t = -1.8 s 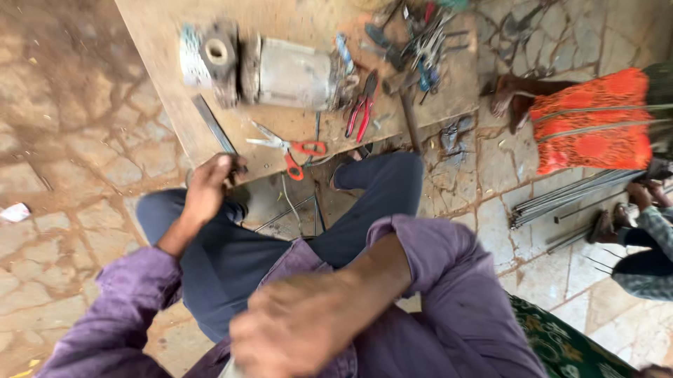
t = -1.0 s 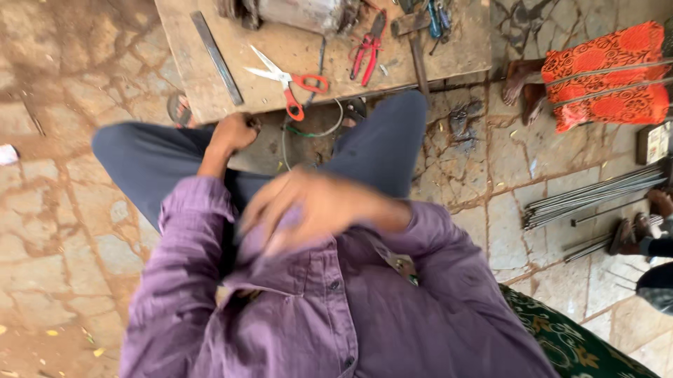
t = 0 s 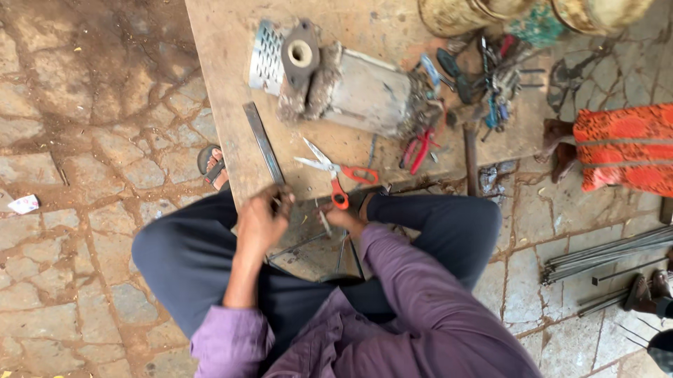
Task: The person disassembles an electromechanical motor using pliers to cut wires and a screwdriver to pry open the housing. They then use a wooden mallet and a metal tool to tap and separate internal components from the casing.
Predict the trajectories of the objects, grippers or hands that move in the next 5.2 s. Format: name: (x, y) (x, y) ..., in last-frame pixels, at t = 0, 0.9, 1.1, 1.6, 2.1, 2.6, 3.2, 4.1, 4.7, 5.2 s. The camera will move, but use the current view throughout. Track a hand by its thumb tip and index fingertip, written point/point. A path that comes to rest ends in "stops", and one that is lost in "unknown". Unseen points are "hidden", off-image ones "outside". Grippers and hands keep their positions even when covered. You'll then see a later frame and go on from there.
grey motor power cable: (325, 222) (343, 228) (344, 211) (336, 209) (354, 188) (353, 188) (352, 190) (344, 187) (353, 188) (351, 187)
red test probe lead: hidden (365, 191) (424, 79) (458, 99) (355, 215) (340, 199) (348, 229) (341, 236) stops
black test probe lead: (276, 205) (325, 239) (335, 246) (333, 236) (331, 227) (329, 228) (330, 209) hidden hidden hidden
left hand: (291, 197)/(288, 191) (344, 227)/(352, 217) (341, 223)/(347, 223) (335, 214)/(338, 211) (341, 209)/(345, 201) (337, 204)/(337, 201) (345, 212)/(341, 210) (347, 217)/(340, 219) (347, 223)/(341, 216) (342, 220)/(342, 212)
right hand: (308, 218)/(304, 215) (374, 182)/(385, 176) (425, 98)/(427, 82) (452, 104)/(456, 104) (358, 226)/(361, 219) (371, 156)/(368, 161) (363, 209)/(368, 191) (347, 207)/(342, 200) (351, 220)/(348, 209) (353, 216)/(350, 206)

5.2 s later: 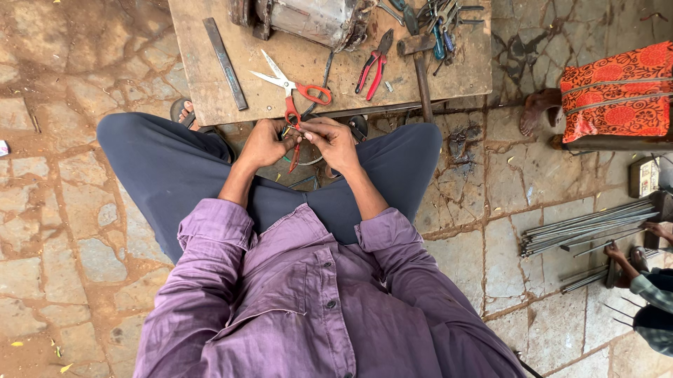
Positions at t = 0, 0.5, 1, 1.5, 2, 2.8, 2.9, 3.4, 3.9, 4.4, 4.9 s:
red test probe lead: (296, 155) (295, 159) (295, 159) (295, 156) (295, 149) (304, 125) stops
left hand: (297, 140)/(298, 136) (298, 141)/(299, 135) (296, 143)/(299, 138) (294, 139)/(295, 135) (296, 133)/(294, 132) (291, 122)/(290, 128) (291, 123)/(291, 131) (295, 124)/(292, 133) (297, 130)/(295, 135) stops
right hand: (307, 135)/(303, 124) (313, 133)/(306, 119) (314, 128)/(308, 117) (311, 131)/(305, 121) (323, 122)/(323, 108) (309, 129)/(309, 120) (308, 132)/(307, 123) (310, 132)/(310, 124) (306, 130)/(302, 115) stops

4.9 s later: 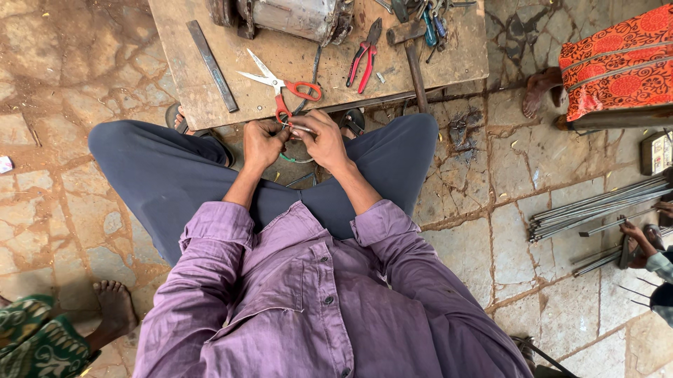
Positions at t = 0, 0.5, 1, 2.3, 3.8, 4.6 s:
black test probe lead: hidden hidden (281, 131) (273, 138) (273, 147) (274, 133)
left hand: (288, 129)/(288, 132) (287, 129)/(284, 128) (285, 128)/(284, 123) (276, 110)/(278, 113) (282, 118)/(282, 115) (273, 113)/(274, 114)

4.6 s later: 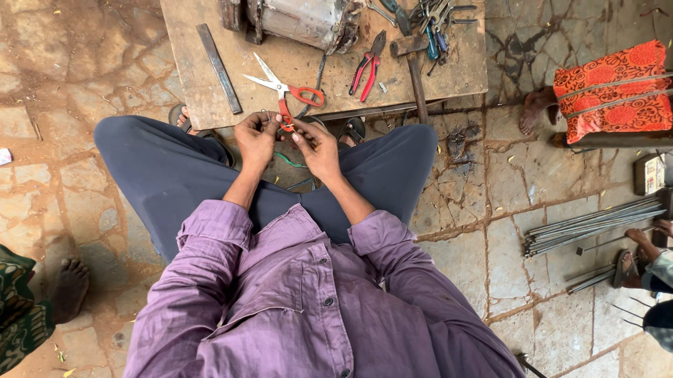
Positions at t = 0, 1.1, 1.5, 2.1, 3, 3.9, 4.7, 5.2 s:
red test probe lead: (291, 127) (291, 126) (290, 127) (290, 126) (290, 128) (296, 126) (303, 122) (300, 140)
black test probe lead: (278, 134) (276, 143) (276, 143) (277, 138) (278, 138) (280, 136) (282, 146) (284, 150)
left hand: (278, 115)/(279, 117) (275, 112)/(275, 114) (276, 112)/(276, 114) (276, 112)/(277, 113) (278, 113)/(277, 114) (279, 113)/(279, 114) (289, 124)/(292, 126) (292, 129)/(294, 131)
right hand: (294, 136)/(294, 119) (298, 137)/(294, 120) (298, 136)/(294, 121) (300, 137)/(293, 120) (300, 137)/(294, 119) (307, 136)/(300, 119) (314, 125)/(311, 117) (315, 124)/(310, 119)

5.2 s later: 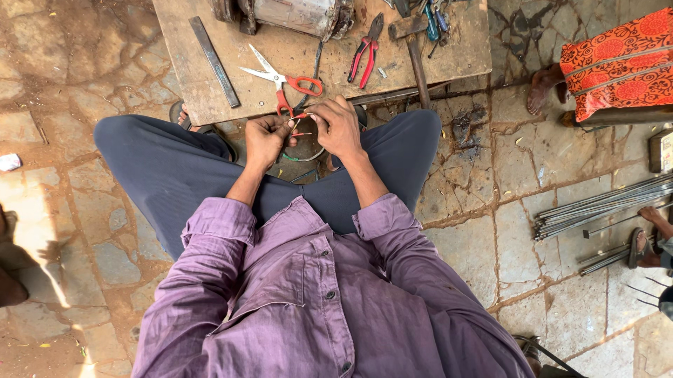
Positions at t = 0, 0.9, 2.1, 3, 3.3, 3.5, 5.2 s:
red test probe lead: (300, 133) (291, 125) (293, 122) (297, 125) (295, 121) (305, 122) (284, 104)
left hand: (291, 122)/(293, 124) (277, 112)/(280, 118) (281, 110)/(282, 114) (285, 118)/(286, 116) (280, 112)/(282, 112) (269, 107)/(271, 106) (260, 94)/(250, 89)
right hand: (314, 116)/(310, 111) (302, 136)/(299, 122) (309, 133)/(299, 120) (306, 133)/(307, 126) (304, 128)/(305, 121) (315, 102)/(313, 96) (293, 115)/(286, 99)

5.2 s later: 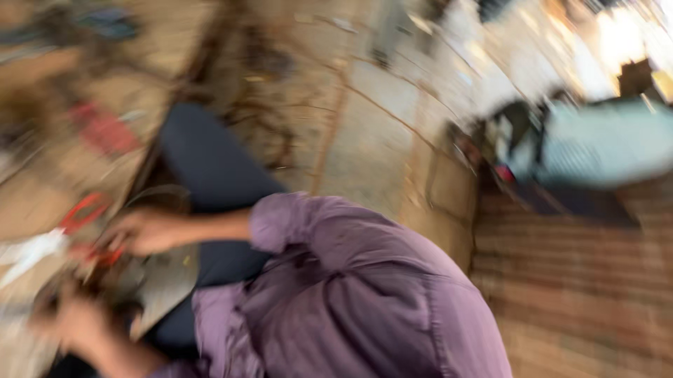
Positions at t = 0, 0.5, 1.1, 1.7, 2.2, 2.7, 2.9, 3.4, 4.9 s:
grey motor power cable: hidden (107, 261) (110, 265) (85, 238) (86, 243) (68, 286) (68, 286) (71, 294) (80, 292)
red test probe lead: (103, 254) (100, 282) (117, 258) (110, 226) (108, 233) (90, 276) (89, 280) (96, 311) (99, 312)
black test probe lead: hidden (124, 314) (115, 313) (109, 298) (107, 301) (95, 339) (95, 337) (96, 335) (120, 336)
left hand: (69, 278)/(56, 286) (75, 303)/(79, 295) (81, 295)/(77, 291) (82, 272)/(80, 268) (78, 274)/(77, 272) (60, 299)/(59, 295) (60, 300)/(59, 297) (63, 295)/(62, 291) (85, 284)/(84, 281)
right hand: (122, 249)/(97, 248) (113, 283)/(110, 277) (106, 241)/(100, 236) (124, 231)/(120, 221) (120, 238)/(117, 228) (101, 283)/(96, 271) (103, 286)/(95, 275) (113, 311)/(106, 302) (116, 313)/(109, 306)

